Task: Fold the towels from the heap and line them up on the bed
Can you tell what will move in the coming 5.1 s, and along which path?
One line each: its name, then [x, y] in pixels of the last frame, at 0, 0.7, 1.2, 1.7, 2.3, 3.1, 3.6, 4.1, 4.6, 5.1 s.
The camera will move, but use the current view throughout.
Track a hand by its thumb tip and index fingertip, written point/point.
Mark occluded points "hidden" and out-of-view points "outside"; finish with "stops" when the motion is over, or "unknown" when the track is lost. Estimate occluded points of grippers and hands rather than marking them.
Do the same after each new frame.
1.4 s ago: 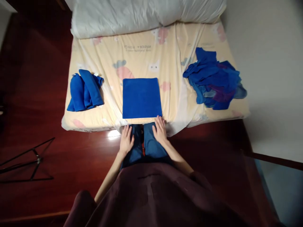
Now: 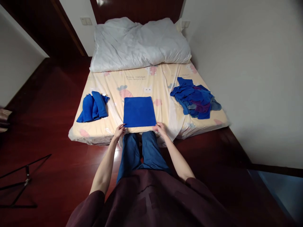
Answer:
small blue towel: [139, 112] [140, 117] [140, 117] [140, 118] [140, 118] [140, 115] stops
left hand: [125, 126]/[125, 124] [124, 129]/[126, 128] [126, 135]/[127, 131] [125, 131]/[126, 129] [125, 130]/[126, 129] [126, 126]/[125, 129] [126, 122]/[125, 124] [125, 122]/[124, 124] [132, 130]/[132, 123] [128, 126]/[130, 121]
right hand: [156, 124]/[156, 122] [156, 127]/[154, 126] [158, 132]/[154, 127] [157, 130]/[153, 128] [158, 128]/[154, 127] [156, 122]/[158, 126] [156, 121]/[156, 123] [156, 120]/[156, 122] [152, 127]/[149, 121] [154, 124]/[151, 120]

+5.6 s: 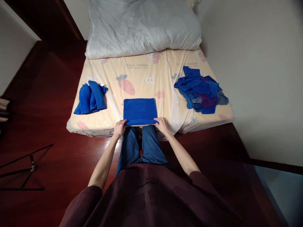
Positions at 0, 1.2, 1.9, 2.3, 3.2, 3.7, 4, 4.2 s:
left hand: [125, 126]/[128, 121] [124, 118]/[123, 121] [127, 123]/[129, 114] [125, 124]/[129, 118] [124, 120]/[122, 120] [131, 123]/[129, 116] [131, 125]/[128, 116] [128, 125]/[128, 116]
right hand: [157, 123]/[153, 119] [157, 116]/[157, 119] [154, 120]/[151, 114] [156, 123]/[152, 118] [156, 116]/[157, 119] [151, 120]/[150, 114] [152, 122]/[151, 115] [154, 121]/[152, 115]

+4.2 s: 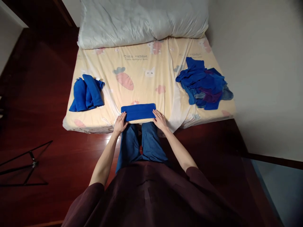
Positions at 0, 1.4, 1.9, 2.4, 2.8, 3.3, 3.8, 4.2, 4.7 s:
small blue towel: [139, 112] [140, 114] [141, 113] [142, 114] [138, 109] [116, 94] [111, 95] [111, 95] [107, 90]
left hand: [127, 122]/[127, 113] [132, 121]/[130, 112] [129, 115]/[129, 111] [131, 116]/[132, 114] [129, 118]/[129, 116] [107, 106]/[105, 103] [103, 103]/[102, 102] [102, 104]/[93, 98] [135, 147]/[133, 137]
right hand: [154, 118]/[152, 111] [149, 117]/[149, 110] [159, 118]/[161, 114] [153, 108]/[155, 113] [139, 100]/[141, 99] [93, 87]/[98, 79] [85, 87]/[86, 80] [88, 89]/[89, 72] [137, 143]/[134, 140]

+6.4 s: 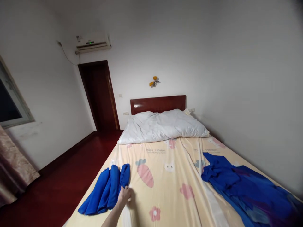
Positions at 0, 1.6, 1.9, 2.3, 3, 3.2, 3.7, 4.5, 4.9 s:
long blue towel: [251, 186] [253, 187] [271, 185] [269, 172] outside outside outside outside outside

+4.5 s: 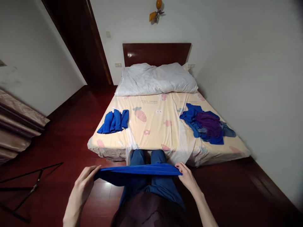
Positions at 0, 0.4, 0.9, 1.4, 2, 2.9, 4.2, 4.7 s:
long blue towel: [137, 172] [133, 166] [135, 163] [153, 150] [162, 145] [169, 115] [157, 135] [159, 134]
right hand: [181, 174]/[175, 168] [184, 167]/[180, 166] [194, 158]/[195, 159] [220, 148]/[219, 147] [231, 144]/[232, 143] [222, 123]/[227, 125] [191, 135]/[193, 132] [189, 128]/[190, 127]

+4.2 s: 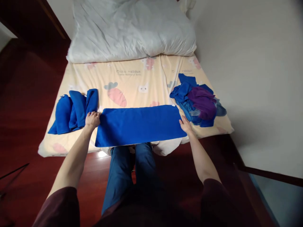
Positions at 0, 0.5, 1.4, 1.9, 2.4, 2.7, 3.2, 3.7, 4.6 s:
left hand: [99, 119]/[101, 114] [99, 118]/[100, 117] [103, 108]/[103, 106] [112, 113]/[105, 108] [113, 114]/[105, 108] [139, 124]/[138, 116] [112, 130]/[107, 122] [131, 131]/[128, 123] [115, 111]/[109, 111]
right hand: [180, 120]/[182, 116] [179, 112]/[180, 110] [177, 106]/[177, 104] [168, 109]/[172, 104] [166, 109]/[171, 104] [138, 122]/[137, 114] [177, 124]/[179, 119] [158, 126]/[160, 118] [175, 110]/[178, 110]

